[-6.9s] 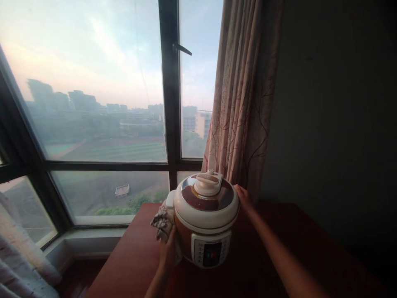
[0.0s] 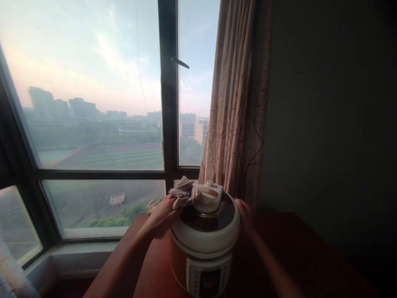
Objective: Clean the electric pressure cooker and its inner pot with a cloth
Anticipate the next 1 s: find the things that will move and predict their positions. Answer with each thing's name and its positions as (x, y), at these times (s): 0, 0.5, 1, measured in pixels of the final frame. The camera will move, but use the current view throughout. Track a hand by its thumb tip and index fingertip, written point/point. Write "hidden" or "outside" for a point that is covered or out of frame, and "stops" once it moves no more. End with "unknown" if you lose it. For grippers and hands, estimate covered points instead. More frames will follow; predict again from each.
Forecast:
patterned beige cloth: (180, 193) (187, 181) (181, 189)
left hand: (181, 206)/(187, 204) (189, 181)/(189, 178) (181, 204)/(185, 201)

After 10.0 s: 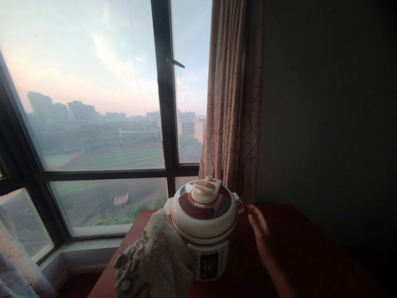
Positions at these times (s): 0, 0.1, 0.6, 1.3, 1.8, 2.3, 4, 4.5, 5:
patterned beige cloth: hidden hidden (165, 201) (163, 202) (166, 202) (166, 201) (176, 187) (178, 188) (182, 180)
cream and brown cooker lid: (204, 205) (204, 205) (202, 207) (208, 197) (278, 225) (291, 260) (282, 263) stops
electric pressure cooker body: (207, 255) (207, 255) (207, 255) (207, 255) (207, 255) (207, 255) (207, 255) (207, 255) (203, 233)
black inner pot: hidden hidden hidden (205, 206) (205, 206) (205, 206) (205, 206) (204, 206) (204, 196)
right hand: (251, 214)/(250, 206) (248, 207)/(247, 199) (199, 183)/(199, 174) (203, 175)/(202, 170) (274, 192)/(274, 185) (283, 232)/(284, 226) (245, 205)/(242, 204) (230, 202)/(228, 197) (229, 194)/(226, 192)

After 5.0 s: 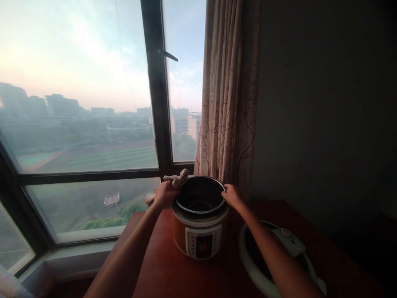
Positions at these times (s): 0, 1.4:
patterned beige cloth: (176, 180) (159, 154)
black inner pot: (200, 196) (201, 181)
left hand: (177, 192)/(174, 190) (164, 169)/(159, 160)
right hand: (224, 192)/(221, 191) (236, 173)/(234, 163)

